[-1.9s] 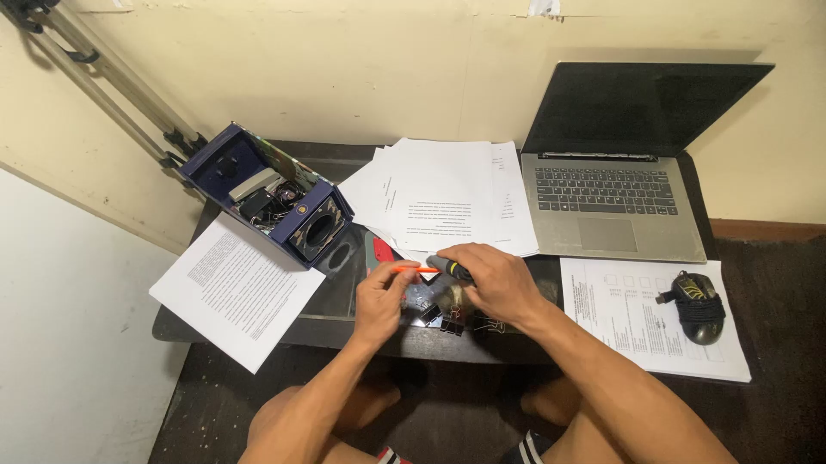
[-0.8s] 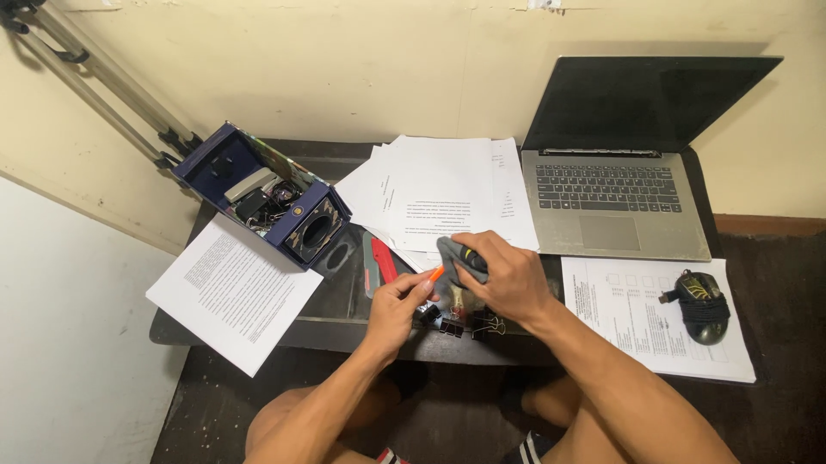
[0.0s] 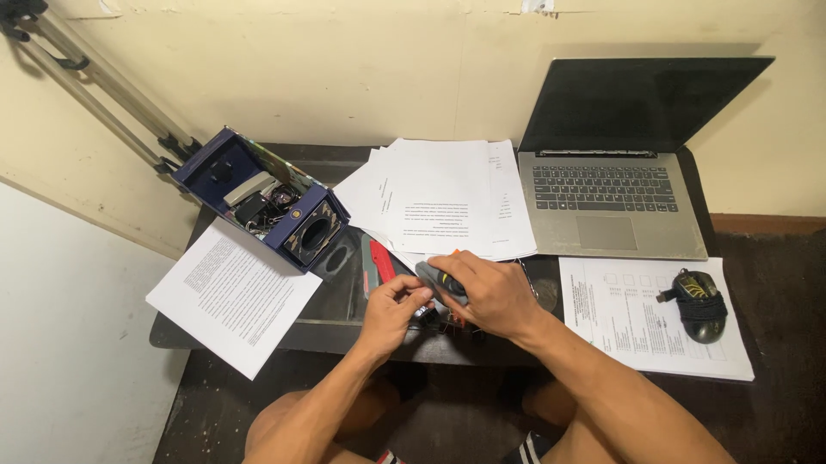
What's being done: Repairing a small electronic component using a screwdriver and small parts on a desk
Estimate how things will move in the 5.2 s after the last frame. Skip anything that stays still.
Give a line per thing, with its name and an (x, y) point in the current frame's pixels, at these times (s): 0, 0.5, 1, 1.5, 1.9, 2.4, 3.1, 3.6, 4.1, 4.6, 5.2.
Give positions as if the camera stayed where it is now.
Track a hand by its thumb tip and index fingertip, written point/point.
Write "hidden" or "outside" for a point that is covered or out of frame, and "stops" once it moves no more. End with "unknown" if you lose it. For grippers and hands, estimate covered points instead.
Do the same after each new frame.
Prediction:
gray cloth with black and yellow part: (440, 281) (440, 280) (442, 284) (455, 270) (469, 262) (450, 281) (448, 280) (463, 269) (464, 264) (447, 283) (454, 285)
right hand: (434, 285)/(431, 261) (432, 286)/(432, 261) (437, 293)/(434, 266) (451, 281)/(449, 256) (467, 270)/(466, 241) (448, 291)/(448, 268) (447, 289)/(447, 264) (459, 277)/(459, 251) (462, 270)/(463, 250) (445, 293)/(443, 267) (449, 288)/(448, 263)

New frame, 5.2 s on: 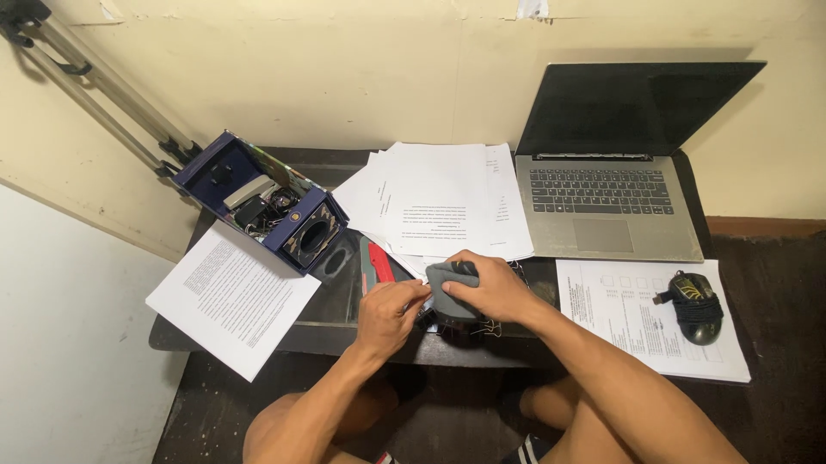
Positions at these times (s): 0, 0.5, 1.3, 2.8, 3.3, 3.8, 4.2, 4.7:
thin orange pen-like tool: hidden hidden (436, 272) (429, 289) (432, 284) stops
gray cloth with black and yellow part: (450, 286) (452, 284) (471, 266) (445, 278) (451, 268) stops
right hand: (446, 288)/(445, 264) (447, 290)/(445, 271) (464, 273)/(461, 252) (445, 285)/(443, 263) (449, 279)/(450, 256) (452, 278)/(453, 252) (449, 276)/(447, 259) (453, 275)/(451, 250)

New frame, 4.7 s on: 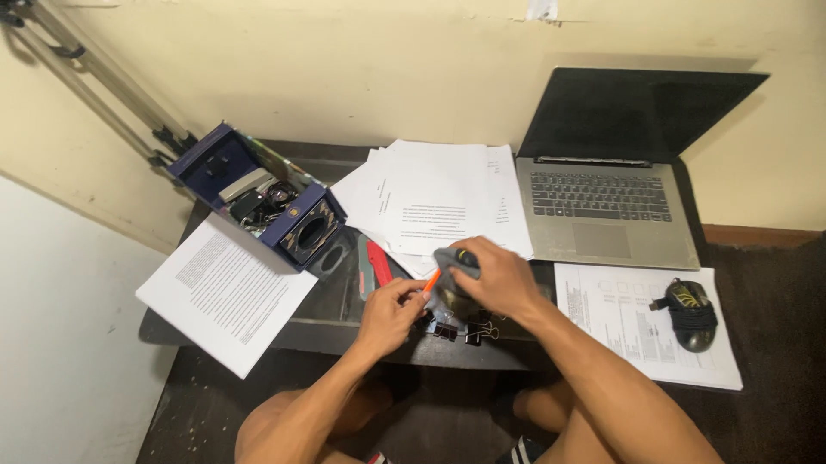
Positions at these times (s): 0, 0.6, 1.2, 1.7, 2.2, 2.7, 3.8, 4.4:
gray cloth with black and yellow part: (456, 266) (455, 266) (452, 268) (451, 266) (449, 268) (455, 268) (446, 277) (438, 289)
right hand: (453, 276)/(452, 250) (453, 275)/(451, 250) (452, 276)/(449, 254) (450, 274)/(449, 255) (448, 274)/(445, 258) (449, 279)/(447, 256) (443, 281)/(439, 259) (435, 294)/(429, 275)

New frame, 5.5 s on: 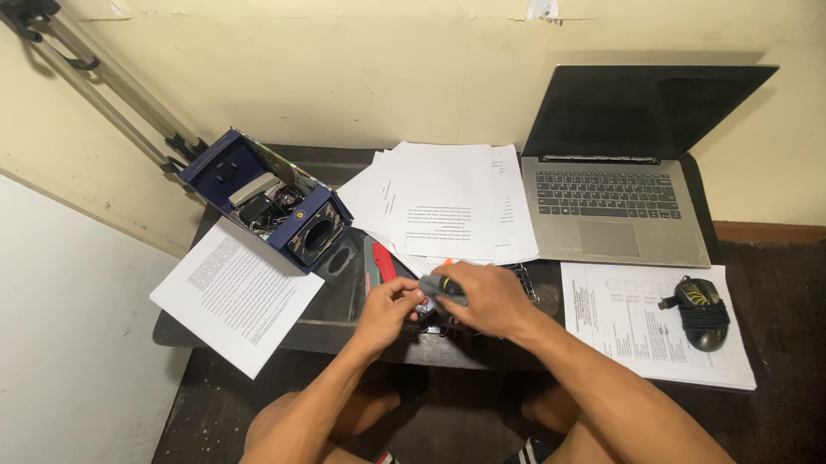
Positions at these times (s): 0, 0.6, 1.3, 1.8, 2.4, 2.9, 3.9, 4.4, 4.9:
thin orange pen-like tool: (435, 277) (427, 286) hidden hidden hidden (435, 284) (437, 287) (431, 294) (431, 295)
gray cloth with black and yellow part: (441, 289) (447, 278) (442, 287) (449, 293) (446, 292) (460, 271) (460, 268) (450, 284) (445, 295)
left hand: (424, 293)/(427, 287) (424, 295)/(426, 288) (425, 294)/(427, 287) (428, 298)/(430, 291) (423, 290)/(426, 308) (428, 296)/(429, 308) (432, 303)/(430, 316) (429, 301)/(426, 315) (432, 313)/(425, 322)
right hand: (439, 296)/(435, 274) (444, 287)/(441, 266) (438, 291)/(436, 272) (442, 293)/(438, 273) (440, 299)/(434, 274) (454, 279)/(455, 253) (454, 275)/(455, 249) (446, 289)/(440, 268) (441, 307)/(435, 283)

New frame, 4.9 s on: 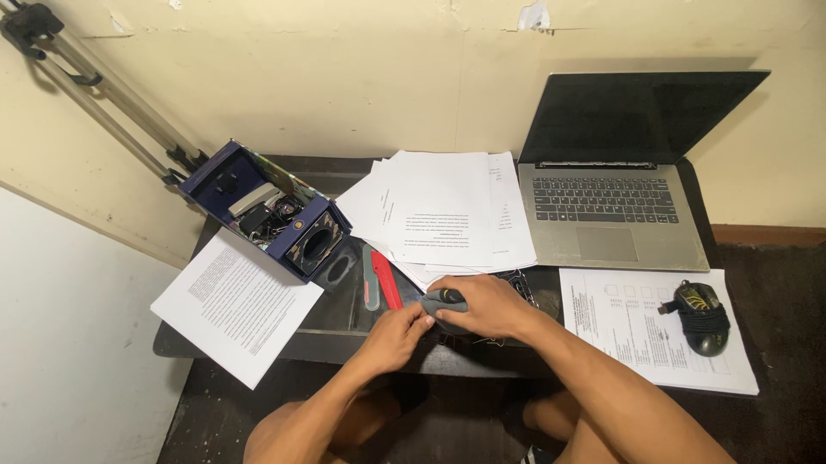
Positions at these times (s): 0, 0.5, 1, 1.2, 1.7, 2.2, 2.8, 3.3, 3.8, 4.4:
thin orange pen-like tool: (429, 303) (430, 304) (437, 293) (431, 284) (432, 291) (429, 299) (435, 296) (432, 283) (431, 282) (424, 299)
gray cloth with black and yellow part: (443, 303) (448, 291) (457, 271) (460, 263) (441, 293) (448, 288) (458, 278) (440, 303) (440, 306) (444, 289)
left hand: (430, 320)/(423, 329) (431, 311)/(438, 319) (432, 311)/(436, 321) (425, 304)/(430, 316) (424, 309)/(424, 324) (425, 310)/(425, 328) (428, 314)/(419, 330) (425, 314)/(417, 327) stops
right hand: (439, 315)/(432, 291) (445, 304)/(439, 279) (453, 280)/(452, 255) (454, 273)/(453, 247) (439, 301)/(435, 282) (444, 297)/(437, 276) (454, 291)/(448, 268) (436, 313)/(424, 290) (435, 319)/(424, 290) (440, 298)/(430, 271)

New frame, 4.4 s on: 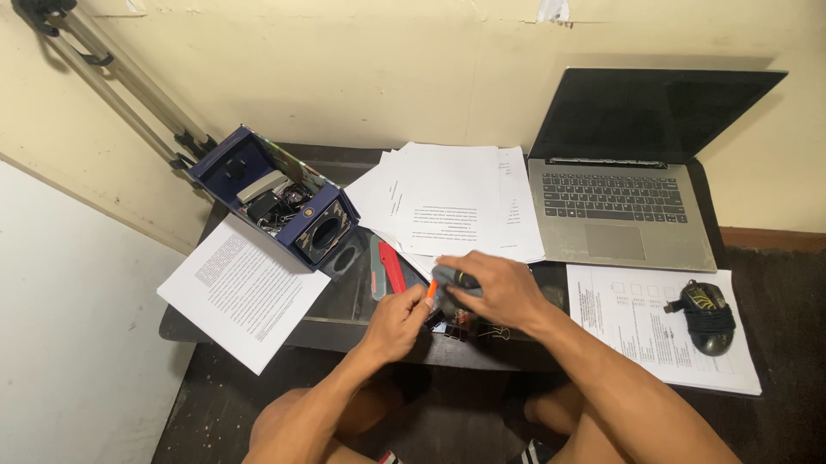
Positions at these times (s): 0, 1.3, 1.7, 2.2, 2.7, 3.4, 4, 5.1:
thin orange pen-like tool: (432, 290) (437, 273) (437, 289) (429, 277) (440, 289) (433, 272) (434, 272) (441, 275)
gray cloth with black and yellow part: (454, 280) (453, 301) (458, 275) (449, 299) (463, 279) (447, 298) stops
right hand: (450, 288)/(441, 261) (455, 311)/(435, 283) (462, 284)/(448, 254) (444, 302)/(427, 260) (458, 290)/(443, 253) (445, 311)/(444, 285) (446, 307)/(445, 278) (443, 313)/(440, 285)

